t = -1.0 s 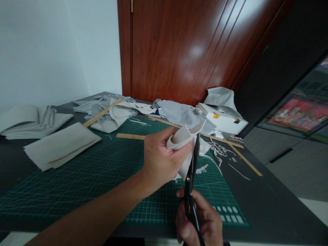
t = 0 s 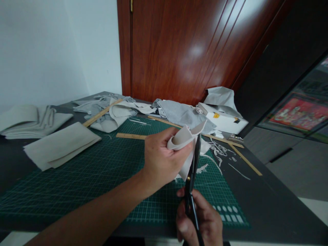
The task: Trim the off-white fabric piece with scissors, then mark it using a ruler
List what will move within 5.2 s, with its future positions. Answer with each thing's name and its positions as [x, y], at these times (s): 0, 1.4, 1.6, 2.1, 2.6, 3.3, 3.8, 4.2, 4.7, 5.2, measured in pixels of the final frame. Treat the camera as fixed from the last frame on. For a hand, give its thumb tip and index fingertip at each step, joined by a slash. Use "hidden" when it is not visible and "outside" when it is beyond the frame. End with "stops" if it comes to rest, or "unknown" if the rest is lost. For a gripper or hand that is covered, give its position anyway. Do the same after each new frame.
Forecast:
left hand: [188, 139]/[178, 153] [190, 136]/[181, 151] [190, 136]/[181, 153] [189, 138]/[179, 153] [189, 137]/[181, 152] [184, 131]/[181, 144] [187, 133]/[181, 149] stops
right hand: [178, 221]/[176, 195] [174, 218]/[174, 197] [174, 217]/[174, 198] [172, 215]/[174, 196] [179, 214]/[179, 191] [181, 238]/[176, 193] [182, 233]/[177, 194] [179, 232]/[176, 194] [177, 225]/[175, 196] [176, 223]/[175, 196]

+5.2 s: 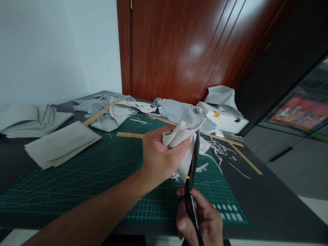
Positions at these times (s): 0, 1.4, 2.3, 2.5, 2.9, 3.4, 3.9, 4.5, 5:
left hand: [188, 134]/[182, 148] [189, 135]/[182, 151] [188, 131]/[185, 138] [190, 132]/[186, 135] [193, 135]/[188, 139] [193, 135]/[188, 134] [190, 131]/[183, 131] [193, 133]/[186, 137] [192, 133]/[185, 136]
right hand: [176, 221]/[175, 195] [174, 218]/[175, 196] [180, 217]/[180, 190] [180, 217]/[179, 187] [178, 212]/[180, 185] [179, 207]/[180, 183] [179, 212]/[179, 185] [181, 222]/[179, 186] [180, 216]/[179, 184]

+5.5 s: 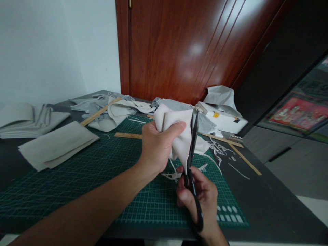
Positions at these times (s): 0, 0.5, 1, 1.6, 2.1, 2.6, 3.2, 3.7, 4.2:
black tailor's scissors: [190, 168] [185, 133] [178, 139] [182, 144] stops
off-white fabric piece: [178, 132] [172, 117] [167, 122] [171, 123] stops
left hand: [188, 123]/[181, 126] [180, 110]/[174, 111] [174, 114]/[170, 116] [178, 115]/[173, 119] stops
right hand: [179, 192]/[179, 170] [176, 140]/[175, 142] [170, 152]/[170, 146] [173, 156]/[171, 150] [173, 157]/[173, 151] [172, 156]/[172, 148] [172, 154]/[173, 149] [169, 155]/[173, 151] [169, 158]/[173, 149]

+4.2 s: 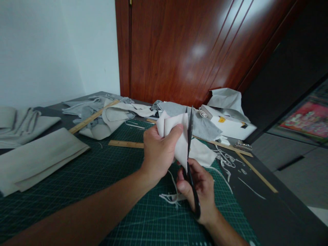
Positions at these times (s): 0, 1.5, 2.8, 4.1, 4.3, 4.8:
black tailor's scissors: [189, 163] [197, 135] stops
off-white fabric piece: [176, 136] [182, 107] [187, 111] stops
left hand: [182, 125]/[178, 132] [193, 97]/[182, 105] [199, 100]/[187, 113] stops
right hand: [172, 184]/[176, 168] [188, 148]/[185, 141] [186, 153]/[184, 144] [180, 151]/[183, 145] stops

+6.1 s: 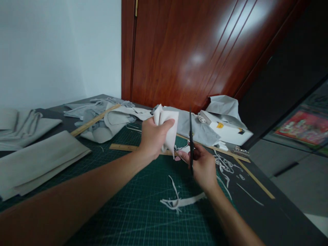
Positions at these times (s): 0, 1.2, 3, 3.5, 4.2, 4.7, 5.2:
black tailor's scissors: [191, 143] [180, 164] [182, 163] stops
off-white fabric piece: [168, 128] [163, 163] hidden [98, 146] stops
off-white square fabric piece: hidden [204, 158] [197, 147] [193, 127] [171, 156] [163, 199] [157, 197]
left hand: [176, 120]/[171, 121] [165, 155]/[167, 147] unknown
right hand: [178, 151]/[185, 146] [180, 172]/[181, 164] [205, 133]/[205, 131] [202, 111]/[198, 117] [187, 143]/[183, 141] [193, 167]/[191, 163] [189, 178]/[189, 162]

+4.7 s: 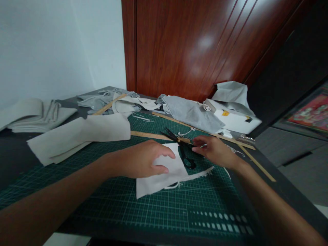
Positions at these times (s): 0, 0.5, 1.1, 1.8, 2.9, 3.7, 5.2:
black tailor's scissors: [184, 145] [183, 145] [181, 144] [181, 144] [182, 142] [198, 140] [193, 137]
off-white square fabric piece: [163, 171] [158, 170] [156, 171] [164, 154] [148, 150] [163, 164] [174, 180]
frayed fabric trimming strips: [192, 177] [192, 177] [192, 177] [182, 161] [204, 144] hidden hidden
left hand: [169, 172]/[176, 160] [156, 168]/[163, 140] [148, 163]/[149, 147] [156, 155]/[154, 157] [139, 127]/[143, 125] [147, 131]/[157, 129] [156, 161]/[157, 154]
right hand: [192, 148]/[191, 145] [189, 158]/[189, 146] [187, 185]/[181, 189] [184, 162]/[186, 153] [176, 151]/[190, 143] [210, 151]/[210, 143] [188, 163]/[196, 150]

